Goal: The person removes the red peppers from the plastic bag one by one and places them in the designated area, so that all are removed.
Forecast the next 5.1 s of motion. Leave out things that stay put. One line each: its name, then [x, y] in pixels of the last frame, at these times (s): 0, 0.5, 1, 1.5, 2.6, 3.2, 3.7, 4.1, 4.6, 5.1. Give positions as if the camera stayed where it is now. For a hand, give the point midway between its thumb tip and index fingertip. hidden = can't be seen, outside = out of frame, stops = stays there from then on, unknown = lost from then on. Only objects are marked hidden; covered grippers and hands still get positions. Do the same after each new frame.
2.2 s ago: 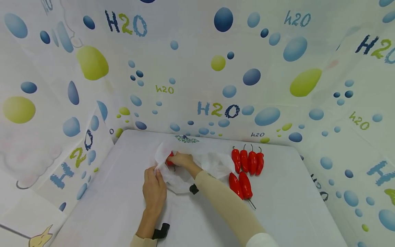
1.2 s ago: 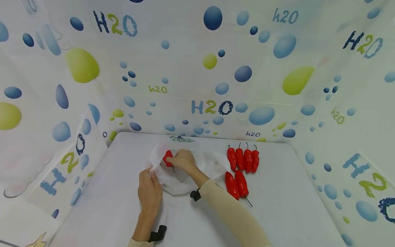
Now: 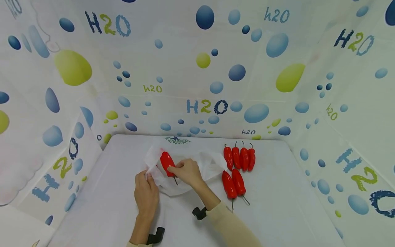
red pepper: [167, 163] [175, 166] [181, 170] [192, 171] [226, 172] [242, 173] [248, 175] [249, 178] [248, 179] [247, 181]
right hand: [167, 169] [174, 174] [180, 176] [191, 178] [223, 179] [238, 180] [246, 182] [247, 185] stops

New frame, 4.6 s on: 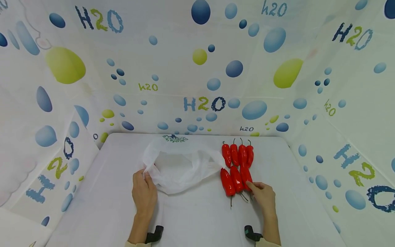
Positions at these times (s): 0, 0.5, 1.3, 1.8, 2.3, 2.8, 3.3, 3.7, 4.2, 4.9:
right hand: [244, 183] [245, 184] [246, 177] [241, 172] [229, 164] [209, 158] [199, 156] [193, 155] [186, 156] [175, 159]

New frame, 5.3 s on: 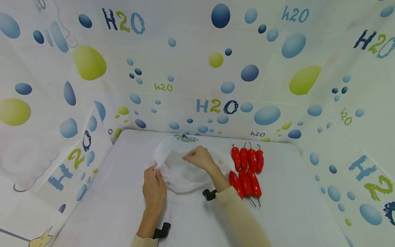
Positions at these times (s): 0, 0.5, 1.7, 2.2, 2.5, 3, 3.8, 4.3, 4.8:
right hand: [179, 157] [172, 158] [161, 162] [159, 158] [159, 158] unknown

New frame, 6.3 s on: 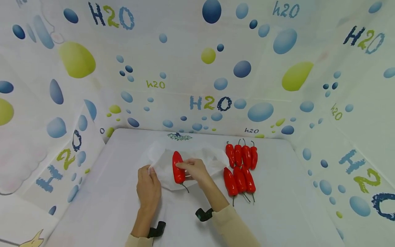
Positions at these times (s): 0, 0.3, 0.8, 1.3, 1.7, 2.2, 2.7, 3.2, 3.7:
red pepper: [178, 167] [184, 169] [197, 172] [215, 172] [229, 171] [240, 171] [249, 173] [256, 175] [259, 178]
right hand: [175, 163] [180, 165] [194, 168] [211, 168] [226, 166] [238, 168] [247, 169] [253, 171] [255, 173]

